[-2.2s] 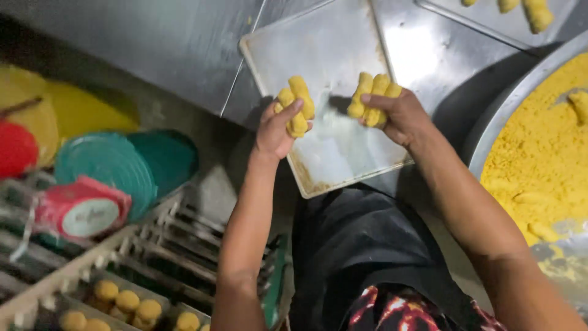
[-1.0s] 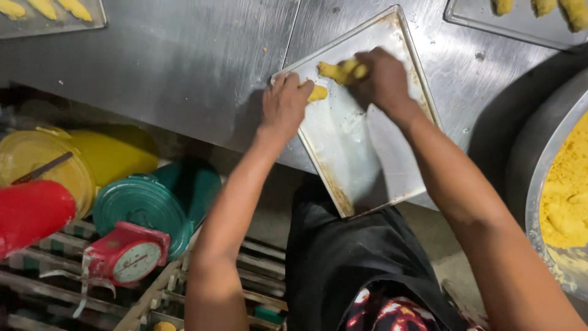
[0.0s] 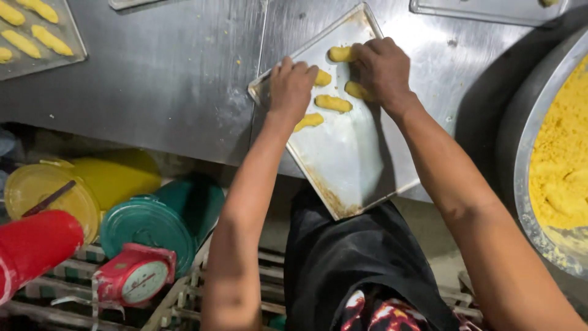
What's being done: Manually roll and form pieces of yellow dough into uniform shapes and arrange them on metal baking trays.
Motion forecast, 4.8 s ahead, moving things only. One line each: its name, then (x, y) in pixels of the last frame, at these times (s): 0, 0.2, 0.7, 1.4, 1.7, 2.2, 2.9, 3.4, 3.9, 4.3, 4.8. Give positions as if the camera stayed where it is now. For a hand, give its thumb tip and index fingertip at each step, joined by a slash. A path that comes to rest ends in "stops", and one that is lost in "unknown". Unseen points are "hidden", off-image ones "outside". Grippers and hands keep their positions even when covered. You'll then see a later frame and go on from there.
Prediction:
yellow dough roll: (320, 77) (309, 79) (304, 79) stops
yellow dough roll: hidden hidden hidden hidden hidden hidden hidden outside outside (332, 128) (327, 130)
yellow dough roll: hidden hidden hidden hidden hidden hidden hidden outside (377, 160) (321, 147) (304, 150)
yellow dough roll: hidden hidden hidden hidden hidden hidden hidden outside outside (344, 136) (362, 120)
yellow dough roll: hidden hidden hidden hidden hidden hidden hidden outside (374, 179) hidden hidden
left hand: (309, 76)/(313, 68) (298, 94)/(303, 84) (287, 113)/(293, 103) (333, 169)/(327, 160) (561, 189)/(563, 179) (560, 191)/(569, 185) (566, 219)/(562, 218) outside (399, 177)/(391, 161) (313, 157)/(321, 152) (317, 181)/(324, 171)
right hand: (357, 61)/(353, 50) (360, 66)/(356, 57) (343, 113)/(338, 95) outside (572, 215)/(579, 200) outside outside outside outside (346, 159)/(343, 139) (373, 141)/(370, 127)

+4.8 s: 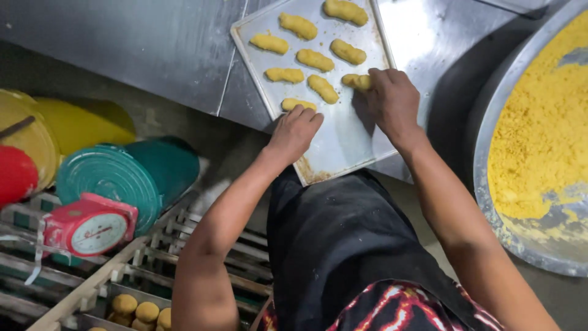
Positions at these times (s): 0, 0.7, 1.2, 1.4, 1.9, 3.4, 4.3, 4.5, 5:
yellow dough roll: hidden hidden hidden hidden hidden outside (390, 114) stops
yellow dough roll: hidden hidden hidden hidden hidden outside (377, 134) (383, 133) (387, 140)
yellow dough roll: hidden hidden hidden hidden hidden outside (364, 141) (367, 143) (357, 146)
yellow dough roll: hidden hidden hidden hidden hidden (579, 161) (312, 149) (315, 149) (333, 145)
yellow dough roll: hidden hidden hidden hidden (552, 173) outside hidden hidden (397, 107)
left hand: (311, 127)/(319, 118) (307, 137)/(312, 128) (522, 157)/(538, 151) (516, 177)/(513, 174) (494, 185)/(494, 181) outside (355, 145)/(358, 142) (360, 147)/(363, 146) (324, 151)/(328, 144)
right hand: (369, 89)/(368, 74) (374, 127)/(377, 113) (512, 181)/(523, 190) (499, 191)/(522, 168) (561, 191)/(563, 168) outside (381, 148)/(385, 133) (390, 143)/(394, 135) (393, 117)/(405, 103)

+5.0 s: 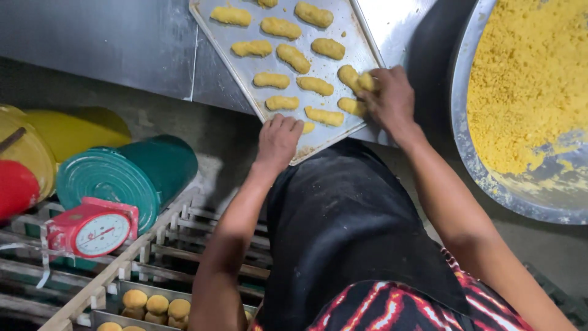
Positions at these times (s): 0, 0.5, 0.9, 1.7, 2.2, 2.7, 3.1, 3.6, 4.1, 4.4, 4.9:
thick yellow dough roll: outside outside outside outside outside (309, 3) stops
yellow dough roll: (305, 127) (302, 140) (309, 154) stops
yellow dough roll: (367, 82) (362, 51) (358, 52) (356, 41) (355, 37) (354, 34) outside stops
left hand: (296, 133)/(299, 125) (294, 140)/(293, 128) (279, 143)/(276, 134) (287, 125)/(284, 115) (260, 143)/(255, 136) (253, 143)/(249, 136) (255, 144)/(251, 137) (435, 125)/(421, 108) (475, 135)/(468, 118) (467, 139)/(455, 128) (483, 137)/(467, 123)
right hand: (361, 92)/(372, 75) (357, 61)/(367, 49) (369, 57)/(368, 53) (360, 52)/(363, 41) (319, 13)/outside (358, 40)/(362, 33) outside (449, 145)/(454, 119) (492, 93)/(512, 63) (529, 143)/(519, 114) (506, 142)/(501, 127)

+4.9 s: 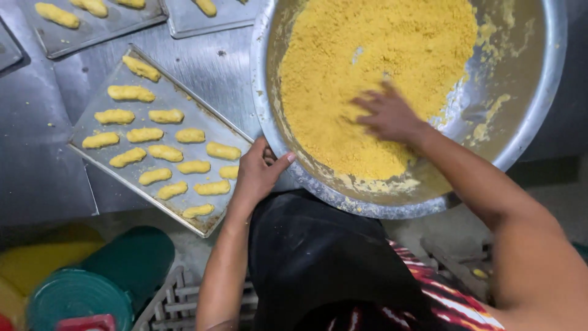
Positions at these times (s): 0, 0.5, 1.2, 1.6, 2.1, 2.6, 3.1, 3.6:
thick yellow dough roll: (130, 93) (130, 93) (130, 93) (130, 93) (98, 113) (84, 113) stops
yellow dough roll: (100, 140) (100, 140) (100, 140) (101, 145) (82, 158) (21, 162) stops
yellow dough roll: (141, 68) (141, 68) (141, 68) (141, 68) (141, 68) (138, 79) (128, 74) (128, 74)
left hand: (293, 155)/(282, 146) (455, 34)/(443, 33) (425, 56)/(414, 34) (89, 146)/(81, 136) (97, 152)/(99, 144) (94, 211)/(82, 204) (113, 216)/(103, 211) (137, 210)/(128, 202)
right hand: (366, 135)/(356, 123) (516, 32)/(499, 14) (399, 92)/(395, 92) (151, 129)/(139, 117) (119, 132)/(113, 126) (162, 77)/(149, 66) (162, 80)/(149, 66) (319, 203)/(316, 203)

